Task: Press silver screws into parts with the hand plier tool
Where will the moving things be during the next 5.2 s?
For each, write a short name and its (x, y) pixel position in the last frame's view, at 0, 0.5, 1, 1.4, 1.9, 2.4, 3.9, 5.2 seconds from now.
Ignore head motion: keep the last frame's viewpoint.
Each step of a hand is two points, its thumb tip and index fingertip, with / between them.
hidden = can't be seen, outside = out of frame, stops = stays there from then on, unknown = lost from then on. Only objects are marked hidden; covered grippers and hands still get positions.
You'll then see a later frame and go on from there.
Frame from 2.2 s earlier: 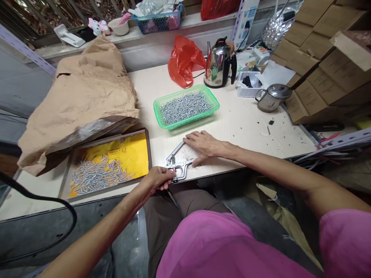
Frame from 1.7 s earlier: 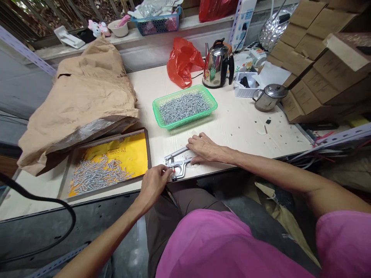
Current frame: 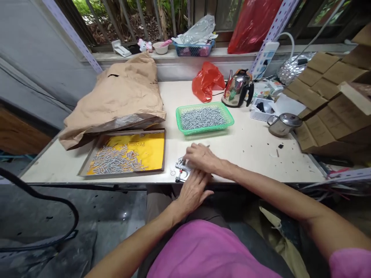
silver hand press pliers: (183, 168) (183, 171) (188, 166) (189, 167) (189, 166) (189, 166) (188, 162) (183, 170)
small silver screw: hidden hidden hidden (182, 170) (183, 173) (182, 172) hidden (190, 105)
left hand: (214, 194)/(214, 178) (140, 162)/(138, 167) unknown
right hand: (190, 161)/(190, 161) (175, 157)/(174, 158) (199, 158)/(199, 158) (205, 172)/(203, 173) (203, 170)/(202, 167) (201, 171)/(199, 151) (204, 160)/(203, 156) (193, 110)/(192, 108)

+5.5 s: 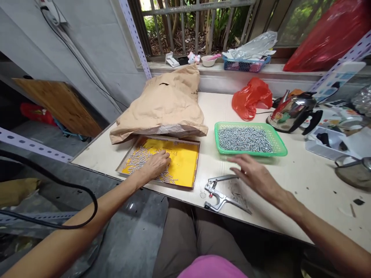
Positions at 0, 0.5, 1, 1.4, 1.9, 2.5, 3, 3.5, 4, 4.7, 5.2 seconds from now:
silver hand press pliers: (219, 194) (219, 192) (221, 189) (223, 189) (225, 190) (224, 189) (235, 187) (234, 189) (218, 190) (222, 196) (221, 195)
left hand: (166, 163)/(166, 166) (170, 159)/(169, 160) (212, 189)/(207, 193) (219, 195)/(211, 200) (220, 197)/(212, 201) (219, 194)/(214, 196) (233, 196)/(237, 181) (235, 195)/(236, 187) (250, 225)/(251, 208) (215, 199)/(219, 191) (167, 160)/(167, 166)
right hand: (233, 168)/(227, 160) (232, 202)/(225, 195) (236, 197)/(232, 198) (237, 197)/(233, 197) (233, 200)/(233, 177) (236, 198)/(238, 185) (241, 200)/(244, 187) (239, 197)/(241, 190) (243, 173)/(243, 172) (236, 150)/(230, 150) (240, 186)/(234, 183)

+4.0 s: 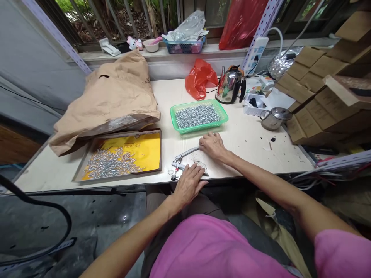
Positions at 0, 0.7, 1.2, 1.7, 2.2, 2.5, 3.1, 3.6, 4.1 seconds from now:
silver hand press pliers: (182, 166) (183, 169) (182, 169) (184, 165) (187, 164) (187, 164) (187, 163) (196, 159) (192, 159)
left hand: (207, 182)/(207, 171) (177, 173)/(180, 166) (130, 156)/(131, 162) (176, 170)/(174, 174) (182, 171)/(178, 176) (183, 172)/(176, 177) (184, 168)/(180, 172) (196, 165)/(197, 157) (197, 164)/(198, 158)
right hand: (199, 146)/(200, 146) (182, 128)/(179, 129) (194, 157)/(191, 156) (202, 167)/(201, 170) (204, 166)/(202, 168) (200, 170)/(196, 148) (199, 167)/(200, 156) stops

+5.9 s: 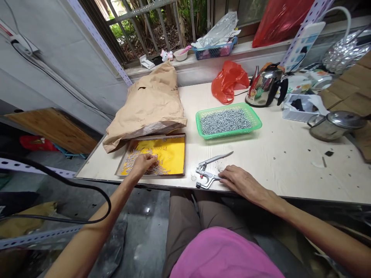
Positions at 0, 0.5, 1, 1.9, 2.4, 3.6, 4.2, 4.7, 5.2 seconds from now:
silver hand press pliers: (209, 175) (210, 173) (212, 170) (213, 169) (222, 164) (210, 174) (209, 173) (212, 172) (214, 171)
small silver screw: hidden (197, 173) (204, 177) (206, 177) hidden hidden (214, 116) hidden hidden
left hand: (159, 158)/(156, 162) (201, 176)/(196, 179) (208, 178)/(201, 183) (210, 177)/(202, 186) (221, 171)/(221, 157) (243, 210)/(242, 193) (162, 159)/(161, 164) (201, 171)/(199, 176) (209, 178)/(202, 184)
right hand: (222, 180)/(220, 181) (224, 179)/(223, 180) (226, 174)/(226, 177) (224, 174)/(224, 160) (226, 173)/(224, 159) (207, 179)/(210, 180) (216, 118)/(213, 118) (229, 180)/(227, 177) (231, 177)/(230, 179)

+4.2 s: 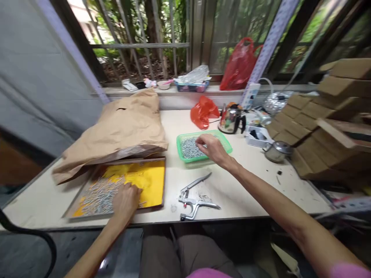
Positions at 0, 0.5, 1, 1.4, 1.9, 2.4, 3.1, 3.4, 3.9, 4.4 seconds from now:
silver hand press pliers: (194, 202) (197, 199) (198, 198) (197, 197) (197, 197) (205, 193) (200, 193) (194, 199) (191, 205) (194, 206)
small silver screw: hidden (185, 202) (190, 207) (191, 206) (189, 206) hidden hidden hidden hidden hidden
left hand: (140, 188)/(138, 194) (185, 200)/(183, 206) (193, 207)/(186, 215) (197, 208)/(187, 214) (192, 206)/(185, 215) (206, 202)/(207, 186) (206, 201)/(207, 192) (221, 224)/(222, 208) (222, 245)/(223, 228) (129, 185)/(130, 189)
right hand: (199, 145)/(196, 144) (213, 207)/(211, 204) (215, 203)/(214, 206) (212, 208)/(205, 178) (211, 204)/(209, 190) (210, 205)/(212, 190) (210, 203)/(212, 191) (213, 180)/(213, 180) (180, 211)/(184, 212) (205, 149)/(203, 142)

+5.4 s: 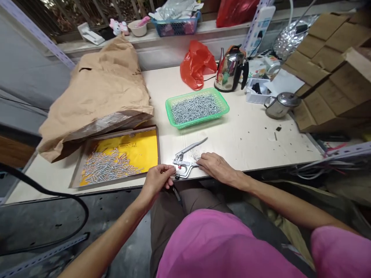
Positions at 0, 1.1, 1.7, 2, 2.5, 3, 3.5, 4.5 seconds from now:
silver hand press pliers: (185, 163) (189, 162) (195, 156) (197, 155) (196, 157) (185, 163) (182, 169) (187, 162)
small silver screw: (175, 168) (183, 170) hidden hidden hidden hidden hidden hidden
left hand: (178, 169)/(176, 172) (187, 169)/(180, 177) (194, 164)/(195, 151) (197, 162)/(197, 149) (198, 160)/(198, 158) (214, 180)/(212, 168) (174, 184)/(178, 180) (173, 168)/(172, 171)
right hand: (200, 166)/(200, 167) (198, 166)/(194, 144) (199, 164)/(193, 145) (204, 164)/(202, 150) (203, 161)/(205, 157) (203, 145)/(205, 145) (175, 175)/(178, 176) (202, 164)/(204, 165)

